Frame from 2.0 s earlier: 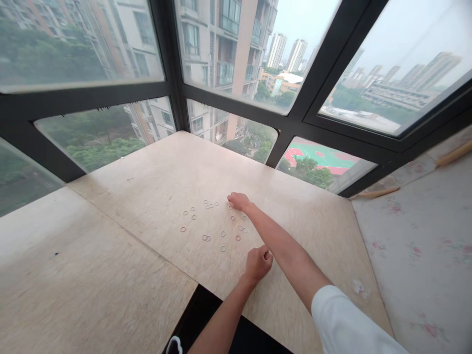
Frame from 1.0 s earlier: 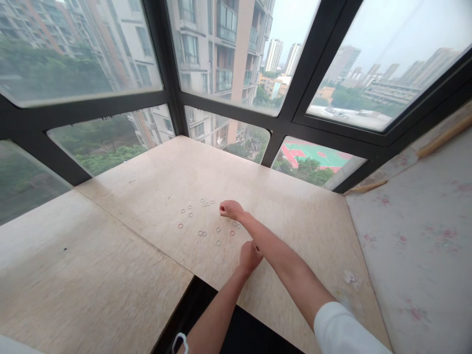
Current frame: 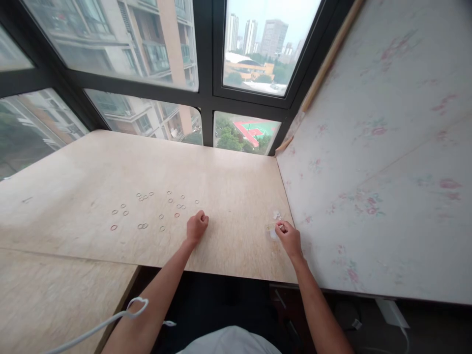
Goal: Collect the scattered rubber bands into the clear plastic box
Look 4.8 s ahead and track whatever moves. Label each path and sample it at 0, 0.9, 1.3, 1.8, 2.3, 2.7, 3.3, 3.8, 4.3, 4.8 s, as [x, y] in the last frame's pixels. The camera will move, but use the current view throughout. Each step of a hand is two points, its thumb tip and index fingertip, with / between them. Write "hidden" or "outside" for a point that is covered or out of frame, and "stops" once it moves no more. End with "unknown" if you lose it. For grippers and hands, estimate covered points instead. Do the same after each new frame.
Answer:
yellowish rubber band: [140, 199] [140, 199] [140, 200] [139, 203] [142, 207] [201, 196] [270, 222] hidden hidden hidden
left hand: [203, 218]/[203, 222] [204, 225]/[206, 223] [146, 202]/[151, 199] [137, 205]/[140, 203] [143, 208]/[142, 209] [201, 195]/[201, 196] [271, 223]/[272, 224] [253, 221]/[253, 221] [229, 254]/[232, 254] [220, 254]/[226, 253]
right hand: [276, 226]/[275, 227] [258, 252]/[251, 253] [256, 253]/[253, 253] [256, 255]/[253, 262] [254, 254]/[252, 258] [255, 253]/[249, 256] [258, 256]/[249, 257] [257, 256]/[249, 257] [260, 258]/[254, 265] [208, 226]/[207, 226]

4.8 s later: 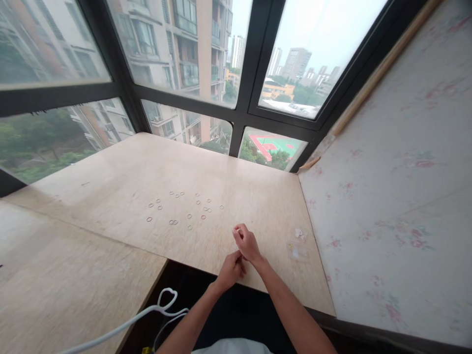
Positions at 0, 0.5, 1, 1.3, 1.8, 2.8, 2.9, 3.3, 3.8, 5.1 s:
red rubber band: [204, 217] [202, 219] [203, 226] [223, 227] [293, 243] [308, 248] [306, 249] hidden hidden hidden
brown rubber band: [175, 222] [175, 222] [175, 222] [175, 222] [175, 222] [175, 222] [175, 222] [175, 222] [175, 222] [267, 227]
left hand: [243, 260]/[249, 261] [236, 275]/[244, 280] [236, 269]/[248, 268] [241, 270]/[251, 270] [243, 272]/[248, 274] [244, 271]/[247, 272] [243, 272]/[247, 273] [228, 251]/[229, 249] [173, 223]/[173, 220] [267, 227]/[266, 226]
right hand: [235, 230]/[233, 231] [200, 221]/[203, 218] [199, 229]/[204, 228] [221, 225]/[225, 227] [292, 237]/[294, 242] [308, 245]/[307, 245] [307, 245]/[304, 246] [274, 262]/[272, 266] [274, 258]/[269, 259] [274, 257]/[267, 256]

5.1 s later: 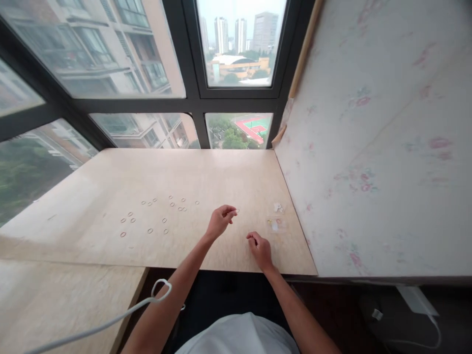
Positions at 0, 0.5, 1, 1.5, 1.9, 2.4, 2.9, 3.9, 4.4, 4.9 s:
brown rubber band: [236, 212] [278, 214] hidden hidden hidden hidden hidden hidden hidden hidden
reddish rubber band: [181, 208] [181, 208] [181, 208] [181, 208] [181, 208] [180, 211] [178, 217] [278, 220] [279, 221] hidden
left hand: [236, 212]/[235, 212] [277, 216]/[281, 214] [252, 216]/[253, 216] [220, 245]/[222, 246] [216, 253]/[215, 253] [214, 254]/[211, 253] [215, 250]/[212, 252] [220, 246]/[218, 249] [219, 247]/[218, 250] [216, 251]/[216, 254]
right hand: [252, 239]/[246, 239] [252, 239]/[249, 245] [253, 240]/[246, 241] [252, 237]/[247, 238] [197, 213]/[195, 211] [180, 215]/[182, 210] [177, 222]/[180, 218] [279, 219]/[280, 222] [280, 220]/[280, 222] [276, 231]/[276, 233]

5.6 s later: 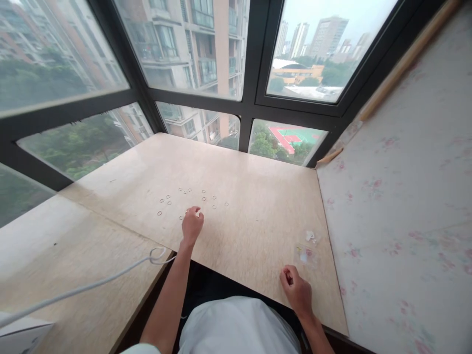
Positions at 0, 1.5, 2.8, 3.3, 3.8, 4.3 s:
dark red rubber band: [204, 199] [281, 222] hidden hidden hidden hidden
left hand: [200, 213]/[201, 209] [278, 226]/[280, 224] [270, 236]/[271, 236] [236, 253]/[240, 253] [234, 256]/[236, 261] [237, 261]/[236, 267]
right hand: [282, 271]/[283, 272] [283, 268]/[281, 269] [278, 263]/[275, 263] [210, 222]/[208, 221] [159, 217]/[159, 213] [163, 220]/[164, 218]

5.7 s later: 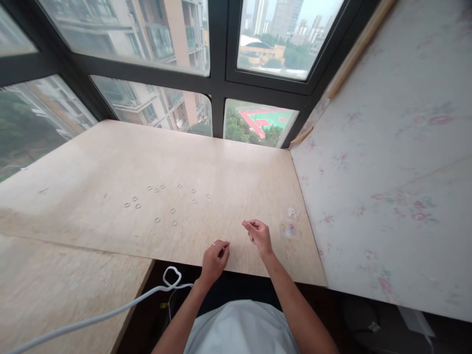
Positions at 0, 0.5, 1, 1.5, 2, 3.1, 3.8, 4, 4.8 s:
red rubber band: [244, 224] [282, 230] [278, 229] [273, 232] [289, 231] hidden hidden hidden hidden
left hand: [227, 247]/[231, 246] [229, 246]/[231, 244] [229, 244]/[230, 243] [229, 245]/[231, 243] [229, 245]/[231, 244] [229, 247]/[232, 246] [225, 239]/[227, 238] [212, 231]/[214, 229] [126, 209]/[128, 208]
right hand: [244, 221]/[246, 227] [286, 230]/[280, 230] [287, 231]/[282, 229] [276, 233]/[275, 236] [289, 233]/[288, 234] [280, 244]/[279, 245] [284, 246]/[284, 247] [284, 246]/[284, 249] [283, 245]/[286, 253]

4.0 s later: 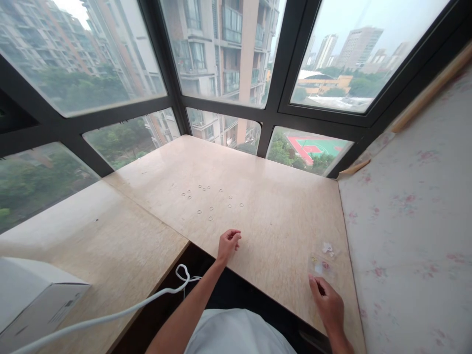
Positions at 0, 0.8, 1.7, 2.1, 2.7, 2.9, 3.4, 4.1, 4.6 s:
yellow-brown rubber band: [184, 195] [183, 196] [201, 191] [252, 207] [313, 263] [314, 264] [316, 258] hidden hidden
left hand: [239, 234]/[241, 233] [183, 196]/[183, 196] [204, 193]/[200, 195] [252, 203]/[249, 207] [312, 263]/[313, 265] [313, 265]/[316, 268] [297, 255]/[300, 257] [267, 249]/[270, 255] [266, 252]/[264, 257]
right hand: [310, 278]/[310, 284] [309, 276]/[312, 289] [310, 277]/[311, 287] [312, 275]/[312, 289] [315, 274]/[314, 289] [314, 274]/[314, 289] [313, 275]/[314, 290] [258, 230]/[259, 235] [228, 199]/[230, 196]

